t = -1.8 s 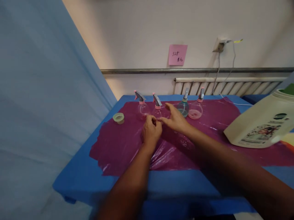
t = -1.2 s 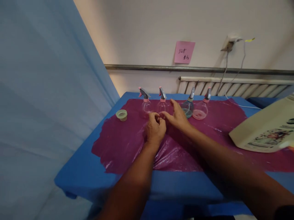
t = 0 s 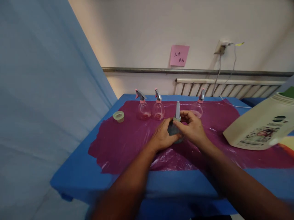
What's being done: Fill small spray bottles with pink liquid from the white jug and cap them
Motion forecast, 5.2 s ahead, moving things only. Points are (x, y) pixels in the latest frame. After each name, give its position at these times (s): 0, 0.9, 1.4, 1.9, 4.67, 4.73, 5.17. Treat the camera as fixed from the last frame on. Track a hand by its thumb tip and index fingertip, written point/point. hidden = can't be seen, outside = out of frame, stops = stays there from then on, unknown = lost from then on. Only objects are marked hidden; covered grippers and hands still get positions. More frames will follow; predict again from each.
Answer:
grey and green spray head: (178, 111) (180, 115) (180, 115) (180, 117) (130, 145) stops
white jug with green spout: (262, 124) (262, 124) (262, 124) (262, 124) (262, 124) (262, 120) (271, 121)
right hand: (173, 121)/(176, 115) (178, 124)/(184, 109) (179, 124)/(186, 108) (180, 124)/(187, 106) (270, 121)/(292, 120) (266, 122)/(282, 119) (279, 126)/(285, 123)

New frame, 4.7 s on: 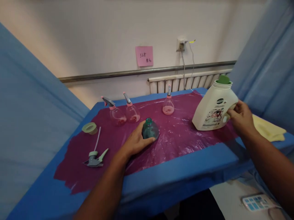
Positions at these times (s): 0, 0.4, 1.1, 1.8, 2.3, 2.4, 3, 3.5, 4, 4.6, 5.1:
green spray bottle body: (150, 130) (150, 130) (151, 130) (151, 131) (145, 133) (142, 132) (138, 131) stops
white jug with green spout: (215, 107) (222, 106) (208, 106) (188, 111) (184, 114) (183, 114) (182, 115) (182, 115) (180, 117) stops
left hand: (155, 138)/(148, 120) (155, 139)/(149, 121) (156, 139)/(149, 120) (157, 140)/(149, 121) (152, 142)/(142, 124) (148, 141)/(139, 122) (141, 142)/(134, 122) (139, 140)/(137, 122) (136, 142)/(138, 124) stops
right hand: (220, 107)/(229, 103) (230, 109)/(232, 105) (217, 95)/(214, 92) (191, 98)/(191, 98) (185, 101)/(186, 100) (185, 101)/(185, 101) (182, 102)/(182, 101) (180, 103)/(180, 101) (178, 104)/(178, 103) (178, 105)/(177, 103) (177, 106)/(176, 104)

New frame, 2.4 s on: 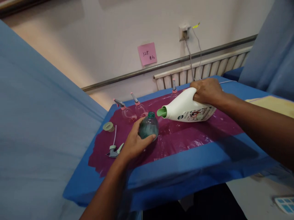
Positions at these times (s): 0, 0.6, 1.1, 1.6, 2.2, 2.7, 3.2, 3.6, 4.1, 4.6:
white jug with green spout: (189, 107) (188, 108) (187, 108) (186, 110) stops
left hand: (154, 135)/(146, 118) (148, 136)/(141, 118) (147, 134)/(144, 118) (144, 135)/(145, 119) stops
right hand: (190, 93)/(191, 92) (188, 94)/(188, 93) (185, 95)/(186, 94) (183, 97)/(184, 95) (183, 98)/(182, 96) stops

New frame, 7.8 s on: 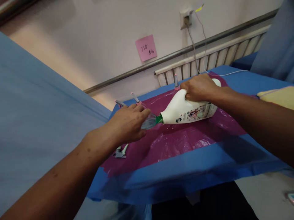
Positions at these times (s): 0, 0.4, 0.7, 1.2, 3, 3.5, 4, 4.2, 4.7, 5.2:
green spray bottle body: (150, 122) (150, 120) (152, 121) (154, 120) (157, 115) (164, 116) (167, 115) (168, 115) (169, 115) (165, 117)
grey and green spray head: (120, 153) (120, 153) (120, 153) (120, 153) (120, 153) (120, 153) (120, 153) (118, 155) (111, 162) (163, 86)
white jug with green spout: (188, 108) (188, 109) (188, 109) (188, 108) hidden (214, 92) stops
left hand: (142, 131)/(149, 115) (142, 129)/(150, 115) (143, 127)/(151, 116) (144, 123)/(151, 114) (163, 119)/(150, 111) (170, 121)/(157, 110) (176, 122)/(159, 110) (176, 123)/(160, 109) (176, 124)/(162, 110) (171, 123)/(160, 110)

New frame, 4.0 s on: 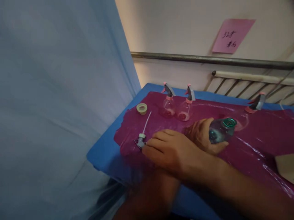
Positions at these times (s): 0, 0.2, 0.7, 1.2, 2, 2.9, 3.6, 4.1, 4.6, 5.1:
green spray bottle body: (221, 131) (222, 131) (224, 133) (218, 131) (225, 138) (227, 141) (227, 142) (227, 144) (227, 145) (226, 146)
grey and green spray head: (142, 142) (141, 143) (141, 149) outside (262, 129) (260, 129) (247, 123) (250, 126) (246, 122) (246, 123)
left hand: (229, 145)/(213, 119) (229, 147)/(213, 118) (229, 148)/(217, 121) (222, 143)/(214, 120) (224, 147)/(224, 123) (228, 155)/(230, 123) (228, 155)/(233, 131) (228, 155)/(239, 127) (226, 156)/(238, 129) (225, 156)/(239, 130)
right hand: (147, 156)/(148, 157) (139, 145)/(139, 145) (142, 142)/(135, 139) outside (244, 130)/(251, 117) (242, 133)/(247, 119) (249, 130)/(250, 116) (252, 130)/(249, 115) (242, 131)/(246, 115) (243, 133)/(242, 122)

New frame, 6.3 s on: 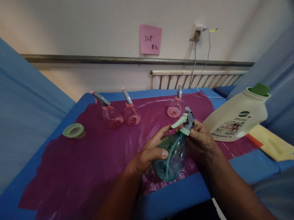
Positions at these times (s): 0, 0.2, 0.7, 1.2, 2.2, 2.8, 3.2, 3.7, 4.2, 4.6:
green spray bottle body: (170, 156) (171, 155) (173, 152) (172, 151) (172, 145) (170, 138) (154, 114) (151, 113) stops
grey and green spray head: (186, 121) (185, 120) (181, 120) (180, 120) (179, 119) (180, 119) (161, 93) (153, 95) stops
pink spray bottle: (175, 106) (175, 106) (175, 106) (175, 106) (175, 106) (175, 106) (175, 106) (175, 106) (174, 109) (173, 122)
left hand: (169, 155)/(175, 126) (171, 155)/(174, 124) (176, 157)/(177, 126) (175, 157)/(179, 127) (174, 155)/(176, 125) (170, 148)/(167, 120) (151, 131)/(151, 122) (153, 131)/(152, 122) (155, 132)/(155, 123) (168, 137)/(161, 120)
right hand: (189, 132)/(180, 127) (187, 131)/(180, 124) (181, 132)/(178, 123) (176, 131)/(176, 128) (181, 131)/(176, 115) (178, 129)/(178, 119) (156, 103)/(158, 98) (158, 105)/(159, 95) (174, 100)/(178, 96) (174, 112)/(179, 106)

